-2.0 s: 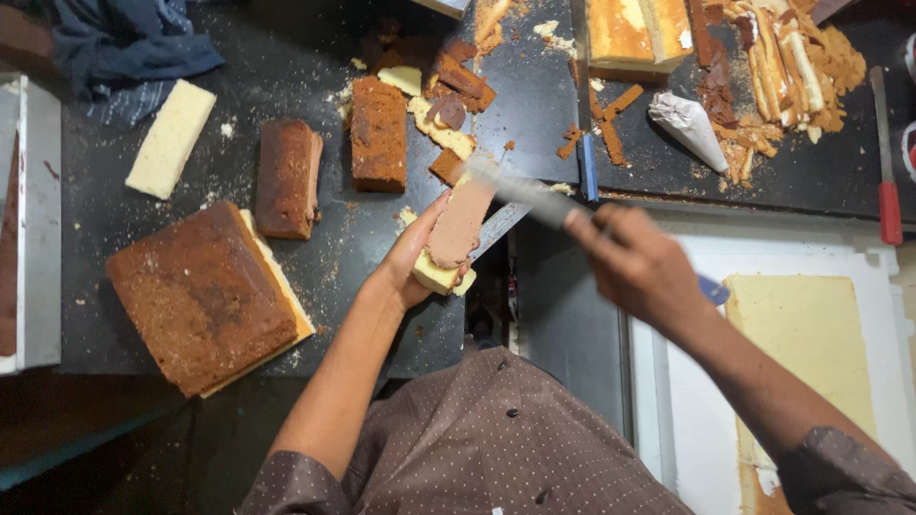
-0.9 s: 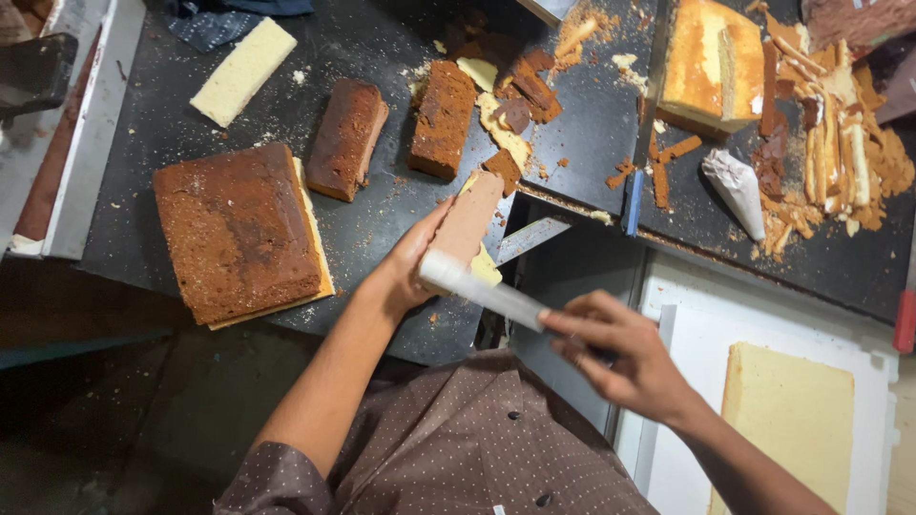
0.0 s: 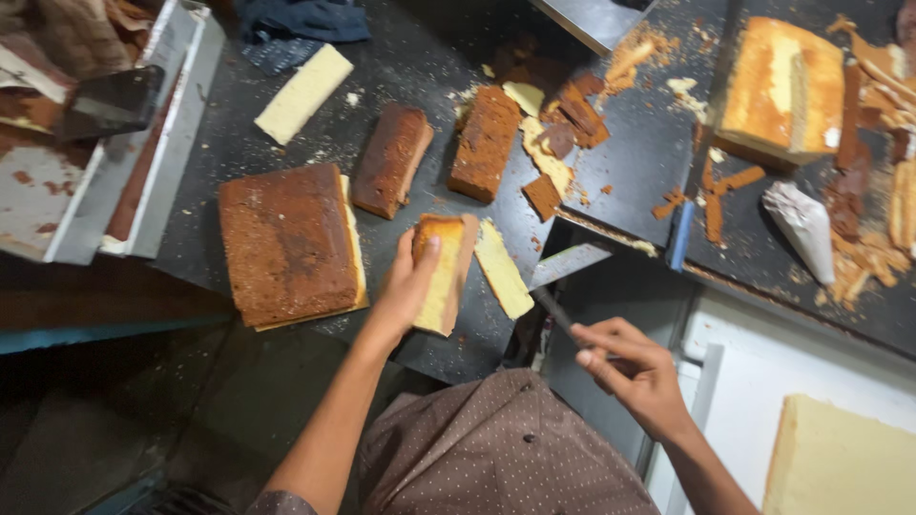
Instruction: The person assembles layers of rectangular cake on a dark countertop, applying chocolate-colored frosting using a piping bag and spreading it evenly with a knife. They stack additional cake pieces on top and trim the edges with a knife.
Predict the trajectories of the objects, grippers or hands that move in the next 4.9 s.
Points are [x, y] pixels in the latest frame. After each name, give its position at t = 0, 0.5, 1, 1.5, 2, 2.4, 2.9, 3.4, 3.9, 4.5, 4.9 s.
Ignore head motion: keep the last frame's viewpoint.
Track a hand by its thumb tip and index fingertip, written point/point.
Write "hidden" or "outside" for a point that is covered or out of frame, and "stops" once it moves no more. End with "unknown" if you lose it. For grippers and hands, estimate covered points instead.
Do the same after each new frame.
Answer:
short palette knife with purple-blue handle: [575, 332] [573, 329] [530, 232] [544, 230] [508, 266] [480, 305] [571, 311] [549, 289] [556, 263] [624, 156] [504, 125]
yellow cake block: [445, 272] [445, 275] [445, 275] [445, 275] [445, 275] [445, 275] [445, 275] [445, 275] [471, 274] [489, 267] [482, 267]
dark chocolate cake block: [392, 159] [406, 154] [415, 184] [447, 204] [438, 200] [425, 192] [408, 230] [432, 260] [430, 249] [446, 261] [443, 266]
brown chocolate cake block: [485, 142] [485, 142] [485, 142] [485, 142] [485, 142] [485, 142] [485, 142] [485, 142] [485, 142] [485, 142] [505, 156]
thin pale yellow cake strip: [502, 269] [502, 269] [502, 269] [502, 269] [502, 269] [502, 269] [502, 269] [502, 269] [546, 261] [619, 187] [643, 146]
left hand: [434, 239]/[429, 229] [410, 125]/[372, 128] [388, 140]/[433, 164] [432, 148]/[459, 186] [417, 158]/[451, 177] [411, 149]/[444, 178] [424, 192]/[391, 168] [434, 233]/[405, 209] [460, 267]/[395, 229] [515, 296]/[444, 236] [527, 282]/[418, 251]
right hand: [582, 360]/[573, 330] [575, 349]/[572, 322] [544, 273]/[542, 240] [557, 252]/[557, 259] [530, 293]/[507, 269] [510, 339]/[493, 309] [567, 316]/[572, 288] [545, 304]/[543, 285] [529, 284]/[554, 254] [633, 180]/[640, 155] [477, 163]/[528, 114]

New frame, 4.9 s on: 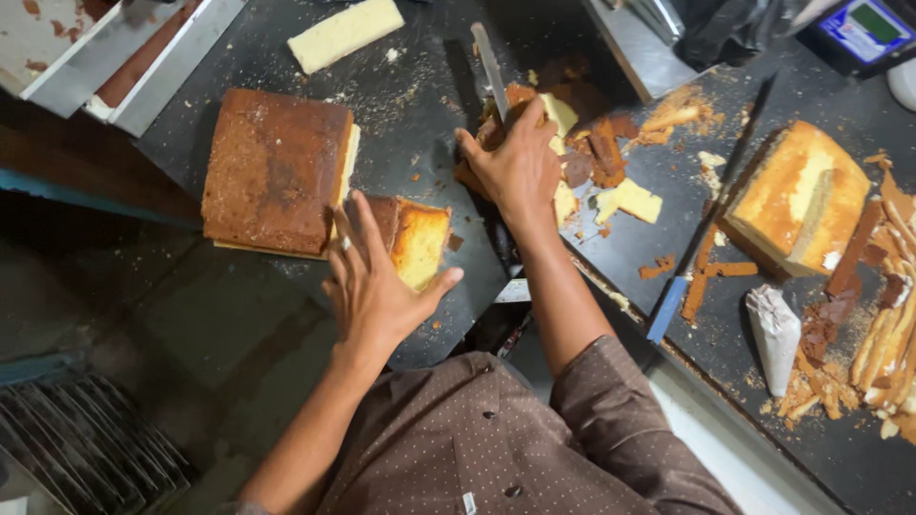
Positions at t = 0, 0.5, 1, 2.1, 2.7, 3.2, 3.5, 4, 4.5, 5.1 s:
short palette knife with purple-blue handle: [504, 107] [531, 229] [545, 228] [544, 239] [526, 242] [513, 238] [503, 305] [633, 403] [610, 365] [420, 257]
yellow cake block: [419, 245] [432, 253] [449, 254] [453, 191] [452, 186] [480, 152] stops
dark chocolate cake block: [378, 226] [384, 245] [397, 258] [417, 164] [421, 150] [465, 108] stops
brown chocolate cake block: [491, 140] [504, 242] [496, 246] [496, 218] [495, 222] [508, 186] stops
square chocolate cake slab: [276, 172] [276, 172] [276, 172] [276, 172] [276, 172] [276, 172] [259, 137] [415, 143] [498, 125] [549, 151]
square yellow cake slab: [348, 164] [348, 164] [348, 164] [348, 164] [348, 164] [348, 164] [348, 164] [348, 164] [348, 164] [231, 175]
left hand: [455, 279]/[351, 197] [448, 267]/[340, 205] [428, 322]/[398, 232] [384, 222]/[407, 159] [408, 197]/[405, 99] [278, 78]/outside [265, 123]/[196, 78] [428, 146]/[409, 42] [476, 98]/[446, 53] [303, 193]/[267, 138]
right hand: [460, 135]/[533, 108] [491, 257]/[537, 201] [494, 251]/[518, 213] [495, 241]/[528, 219] [484, 238]/[501, 252] [485, 240]/[503, 226] [492, 305]/[507, 283] [632, 388]/[646, 362] [597, 368]/[610, 337] [424, 302]/[428, 254]

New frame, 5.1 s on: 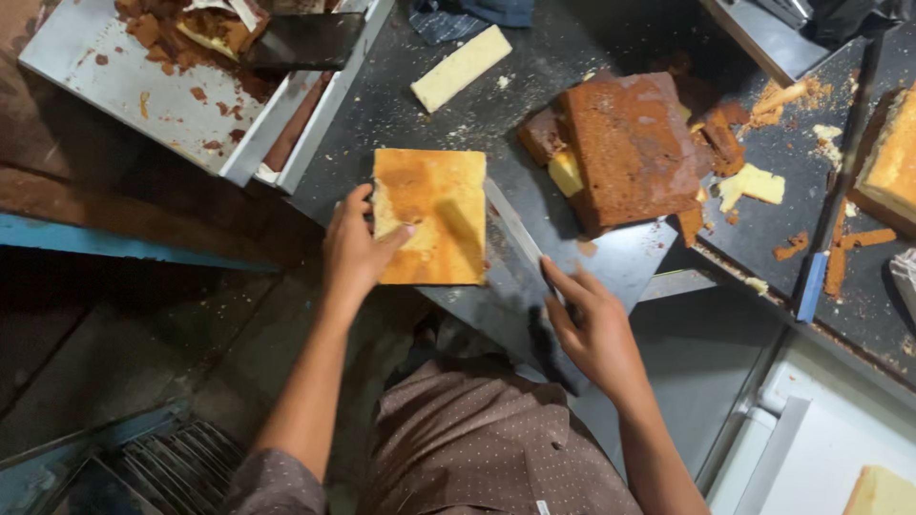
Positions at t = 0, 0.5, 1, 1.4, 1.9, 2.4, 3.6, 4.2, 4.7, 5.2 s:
short palette knife with purple-blue handle: [541, 265] [550, 266] [780, 344] [896, 353] outside stops
square yellow cake slab: [429, 216] [417, 203] [432, 206] [552, 278] [472, 268] [489, 265] [484, 245] [484, 245] [484, 245] [439, 216]
piping bag of chocolate frosting: [906, 279] [906, 279] [906, 279] [906, 279] [865, 276] [838, 215] [545, 253] [729, 260] outside outside
long knife with light blue handle: [840, 186] [840, 186] [840, 186] [840, 186] [840, 186] [840, 186] [840, 186] [840, 186] [840, 186] [806, 194]
left hand: [411, 229]/[370, 188] [401, 191]/[390, 182] [441, 220]/[441, 183] [530, 279]/[533, 230] [448, 263]/[436, 225] [430, 234]/[411, 220] [415, 216]/[418, 205] [422, 229]/[411, 209] [431, 226]/[408, 230] [392, 133]/[422, 156]
right hand: [552, 304]/[547, 261] [549, 302]/[551, 261] [765, 355]/[784, 327] [864, 350]/[869, 343] [851, 286]/[887, 260] outside/[898, 203] [569, 193]/[569, 239] [873, 245]/[817, 271] [836, 257]/[875, 252] [822, 188]/[808, 193]

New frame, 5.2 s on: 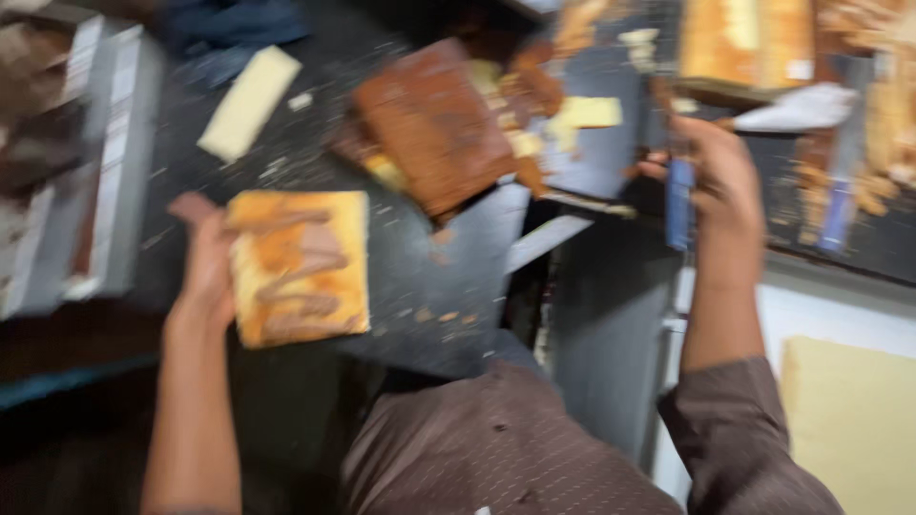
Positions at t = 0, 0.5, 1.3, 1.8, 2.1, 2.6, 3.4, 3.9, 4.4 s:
square yellow cake slab: [299, 266] [287, 245] stops
long knife with light blue handle: [673, 129] [643, 278] [377, 245] [376, 276] [352, 313] [387, 277] [380, 259] [367, 259] [338, 326]
left hand: [214, 198]/[271, 205] [168, 260]/[151, 235] [153, 274]/[172, 264] [153, 277]/[189, 250] [147, 272]/[187, 244] [140, 273]/[180, 245] [125, 271]/[171, 242] [103, 261]/[158, 235] [151, 219]/[185, 194]
right hand: [683, 119]/[674, 127] [575, 329]/[594, 329] [409, 350]/[410, 306] [383, 327]/[378, 306] [372, 355]/[366, 332] [385, 321]/[387, 303] [377, 305]/[374, 281] [382, 298]/[383, 284] [353, 366]/[342, 340]

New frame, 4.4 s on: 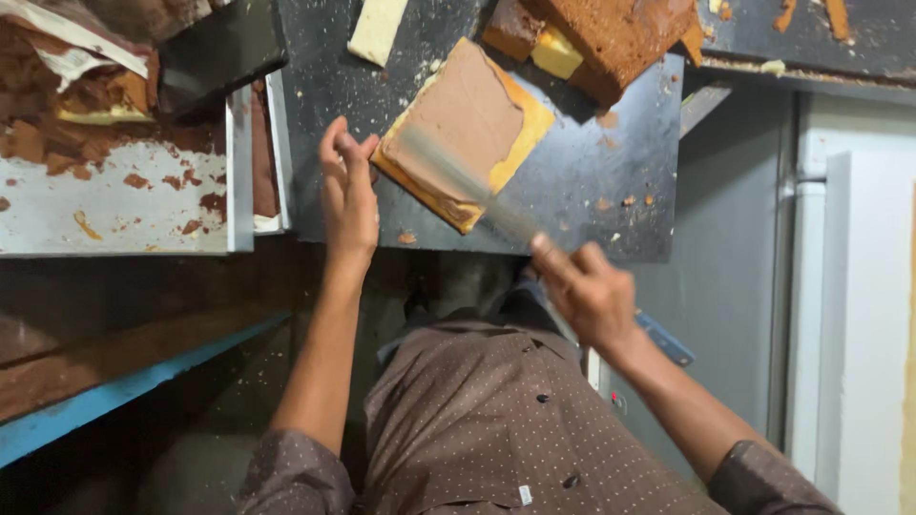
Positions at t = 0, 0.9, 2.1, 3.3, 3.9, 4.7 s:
square chocolate cake slab: [623, 31] [623, 31] [623, 31] [623, 31] outside [641, 31]
long knife with light blue handle: [518, 229] [513, 234] [483, 240] [494, 219] outside outside
left hand: [342, 143]/[341, 123] [384, 215]/[380, 188] [353, 169]/[381, 149] [351, 167]/[371, 147] outside [647, 28]/outside
right hand: [547, 263]/[541, 236] [526, 265]/[529, 240] [501, 275]/[506, 247] [504, 272]/[508, 249] [749, 48]/[762, 20] [678, 83]/[678, 27]

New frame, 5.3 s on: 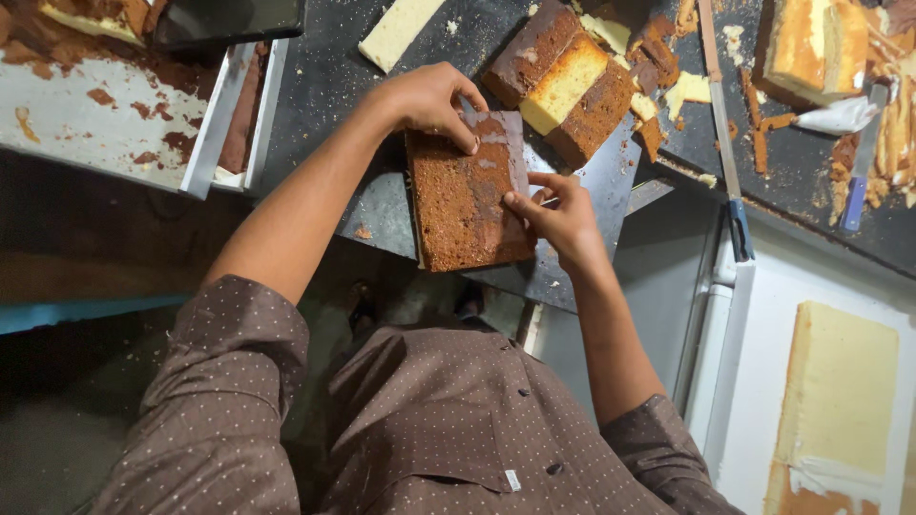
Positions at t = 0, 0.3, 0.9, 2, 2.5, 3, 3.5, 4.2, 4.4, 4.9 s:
yellow cake block: [564, 83] [564, 83] [564, 83] [564, 83] [544, 98] [575, 104] [589, 138] [742, 125] [794, 130] [794, 130]
dark chocolate cake block: [528, 54] [528, 54] [528, 54] [528, 54] [519, 59] [570, 57] [562, 91] [625, 89] [647, 98] [647, 98]
brown chocolate cake block: [595, 117] [595, 117] [595, 117] [595, 117] [569, 140] [567, 158] [577, 190] [674, 175] [702, 182] [702, 182]
square chocolate cake slab: [469, 192] [455, 176] stops
long knife with light blue handle: [723, 129] [723, 129] [723, 129] [794, 143] [766, 151] [715, 204] [777, 185] [680, 145] [667, 149] [799, 172]
left hand: [465, 154]/[475, 112] [415, 158]/[383, 105] [490, 207]/[461, 145] [633, 151]/[605, 79] [610, 183]/[616, 98] [615, 107]/[582, 43] [604, 150]/[577, 86] [605, 202]/[582, 142] [595, 208]/[578, 145] [659, 178]/[634, 120]
right hand: [506, 200]/[520, 180] [473, 283]/[504, 206] [517, 250]/[540, 200] [773, 183]/[785, 177] [751, 206]/[761, 193] [690, 267]/[707, 253] [744, 244]/[754, 240] [691, 217]/[686, 204] [684, 219]/[671, 205] [778, 229]/[780, 224]

